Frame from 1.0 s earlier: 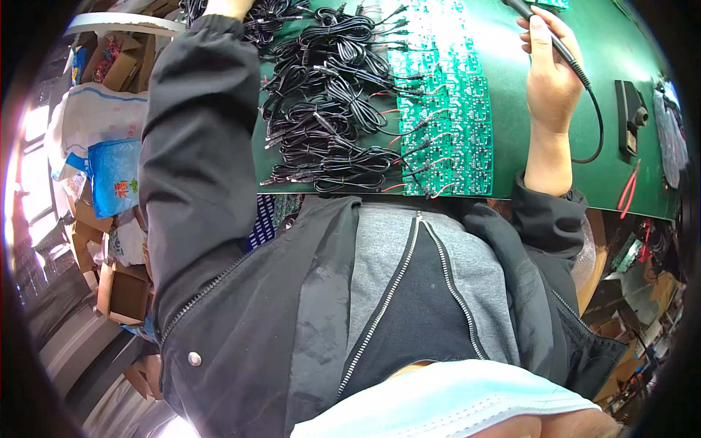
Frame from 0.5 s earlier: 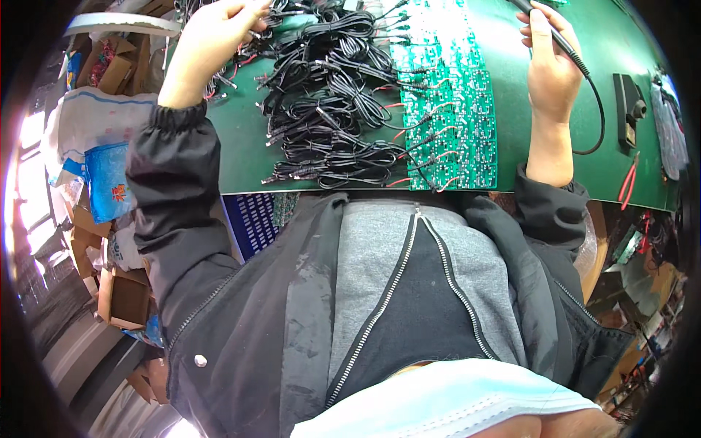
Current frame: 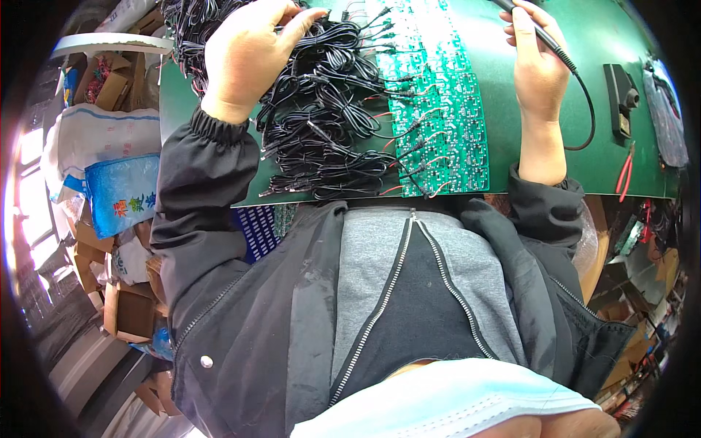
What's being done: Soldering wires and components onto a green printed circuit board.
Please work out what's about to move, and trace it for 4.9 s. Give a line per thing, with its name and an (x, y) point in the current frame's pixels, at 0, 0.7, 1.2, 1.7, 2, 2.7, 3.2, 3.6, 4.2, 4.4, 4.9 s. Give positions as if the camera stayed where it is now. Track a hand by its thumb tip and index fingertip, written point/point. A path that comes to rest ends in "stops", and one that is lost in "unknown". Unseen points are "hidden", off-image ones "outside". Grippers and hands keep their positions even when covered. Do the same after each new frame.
black soldering iron: (535, 27) (522, 24) (536, 12) (515, 8) (513, 6) (515, 3) (533, 11) (517, 10) (512, 12) (514, 13) (533, 14)
left hand: (306, 17)/(300, 11) outside outside outside outside outside outside stops
right hand: (518, 13)/(514, 6) (506, 16)/(502, 10) (509, 2)/outside (487, 1)/outside (485, 0)/outside outside (498, 0)/outside (488, 4)/outside (481, 9)/(480, 2) (482, 10)/(480, 3) (493, 4)/outside

